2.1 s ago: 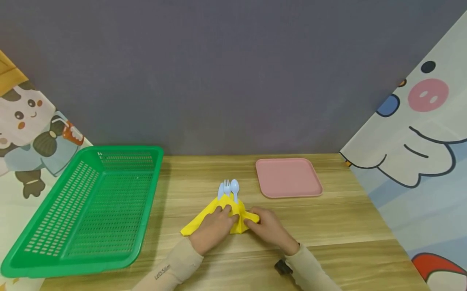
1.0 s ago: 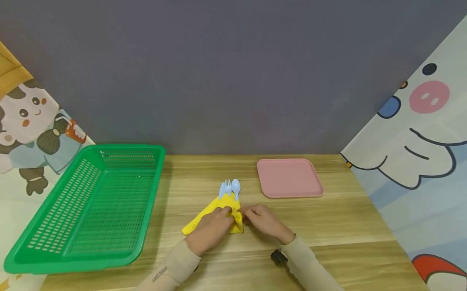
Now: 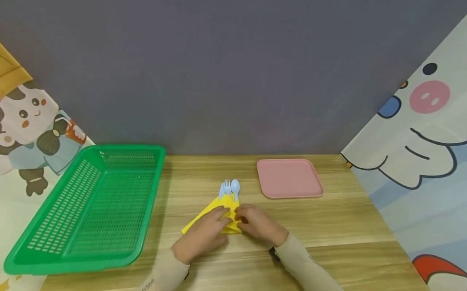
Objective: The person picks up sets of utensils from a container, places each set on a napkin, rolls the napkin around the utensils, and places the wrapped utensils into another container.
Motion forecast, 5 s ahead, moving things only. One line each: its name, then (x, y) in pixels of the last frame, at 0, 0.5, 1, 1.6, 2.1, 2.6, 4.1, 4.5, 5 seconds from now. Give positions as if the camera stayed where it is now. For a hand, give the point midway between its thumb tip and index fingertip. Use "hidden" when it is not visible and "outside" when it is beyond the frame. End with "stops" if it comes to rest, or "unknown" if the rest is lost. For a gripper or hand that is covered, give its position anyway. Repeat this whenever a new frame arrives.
left hand: (231, 231) (229, 240) (220, 237) (218, 237) (218, 237) (202, 234) (213, 234) (216, 230) (217, 231)
right hand: (238, 225) (239, 224) (237, 225) (231, 226) (225, 228) stops

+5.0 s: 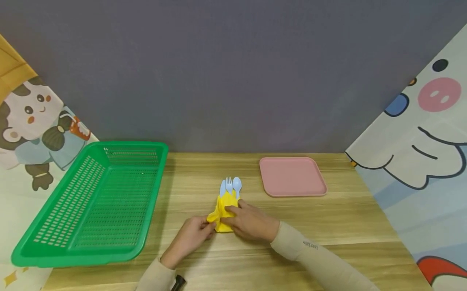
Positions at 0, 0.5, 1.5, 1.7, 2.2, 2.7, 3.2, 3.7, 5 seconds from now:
left hand: (219, 227) (224, 225) (223, 223) (224, 224) (230, 229) (234, 232) (234, 232) (227, 227) (234, 219)
right hand: (227, 226) (231, 222) (230, 228) (230, 230) (234, 224) (239, 218) (240, 210) (246, 220) (247, 221)

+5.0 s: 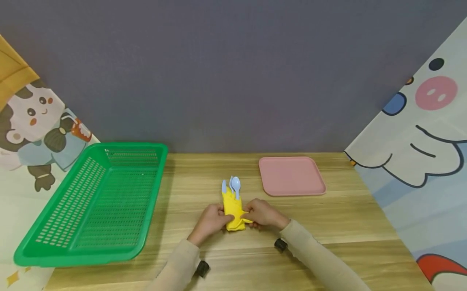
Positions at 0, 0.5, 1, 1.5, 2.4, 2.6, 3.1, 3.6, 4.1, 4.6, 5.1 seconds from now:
yellow napkin: (233, 211) (235, 210) (234, 211) (233, 211) (229, 203) (225, 204) (223, 210) (223, 213) (217, 199) (216, 195) (216, 193)
light blue plastic utensil set: (231, 190) (238, 187) (234, 188) (233, 188) (227, 175) (222, 174) (221, 177) (219, 177) (209, 170) (208, 168) (209, 165)
left hand: (233, 218) (234, 214) (235, 213) (237, 213) (232, 204) (229, 205) (226, 212) (227, 214) (224, 199) stops
right hand: (247, 221) (246, 221) (245, 220) (245, 220) (240, 213) (238, 215) (238, 223) (240, 224) (233, 206) (231, 199) (231, 202)

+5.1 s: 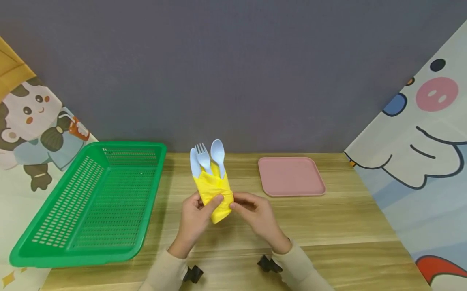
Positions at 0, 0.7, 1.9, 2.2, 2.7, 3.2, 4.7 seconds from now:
yellow napkin: (215, 193) (221, 195) (219, 191) (217, 190) (216, 192) (178, 185) (137, 195)
light blue plastic utensil set: (208, 164) (219, 165) (213, 160) (212, 159) (212, 159) (179, 148) (145, 173)
left hand: (222, 197) (227, 199) (226, 193) (225, 193) (222, 195) (184, 188) (141, 200)
right hand: (231, 202) (234, 210) (236, 209) (235, 209) (233, 209) (237, 211) (246, 219)

